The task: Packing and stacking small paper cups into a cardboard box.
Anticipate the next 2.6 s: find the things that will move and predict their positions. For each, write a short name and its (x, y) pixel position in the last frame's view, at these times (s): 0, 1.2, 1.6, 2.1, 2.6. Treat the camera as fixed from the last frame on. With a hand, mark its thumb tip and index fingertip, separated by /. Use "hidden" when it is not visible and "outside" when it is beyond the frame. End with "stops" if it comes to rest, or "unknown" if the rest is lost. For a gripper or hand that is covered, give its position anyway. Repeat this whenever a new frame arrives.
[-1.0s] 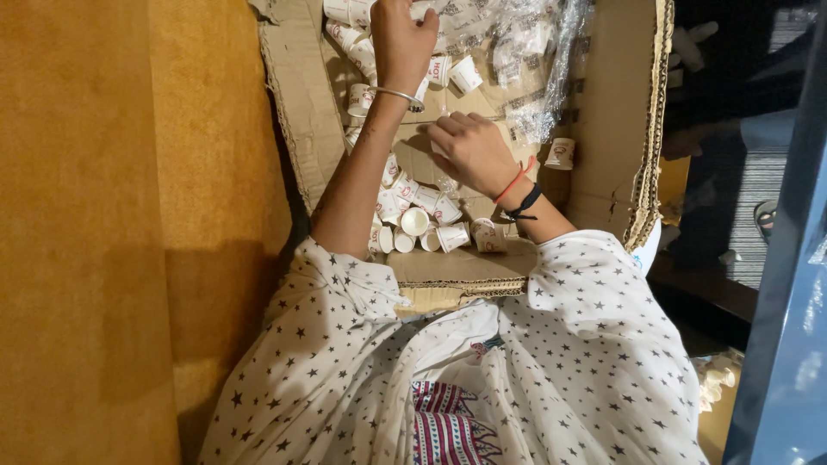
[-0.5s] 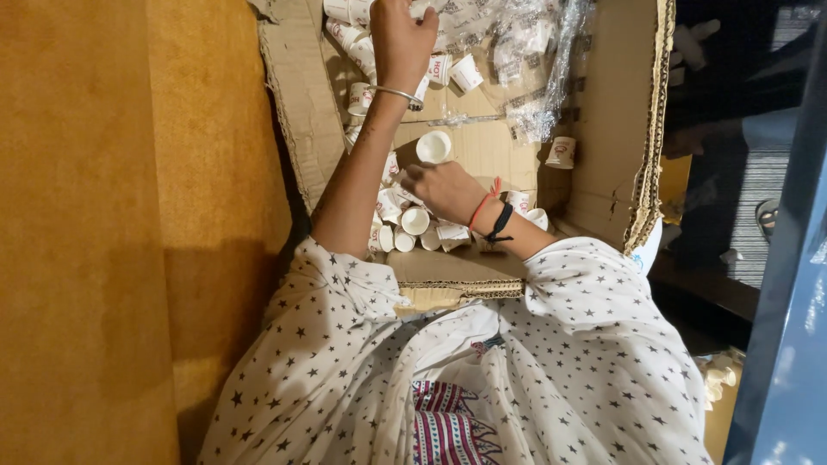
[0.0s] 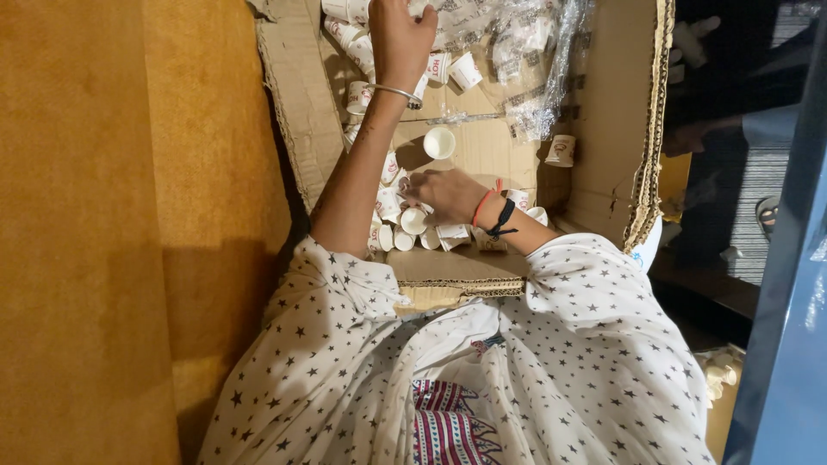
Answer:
stack of white paper cups: (439, 143) (439, 143) (435, 136) (462, 178) (425, 132)
left hand: (435, 5)/(416, 2) outside outside outside outside
right hand: (431, 220)/(415, 200) (441, 138)/(437, 111) (436, 150)/(421, 127) (454, 184)/(440, 148) (417, 137)/(430, 111)

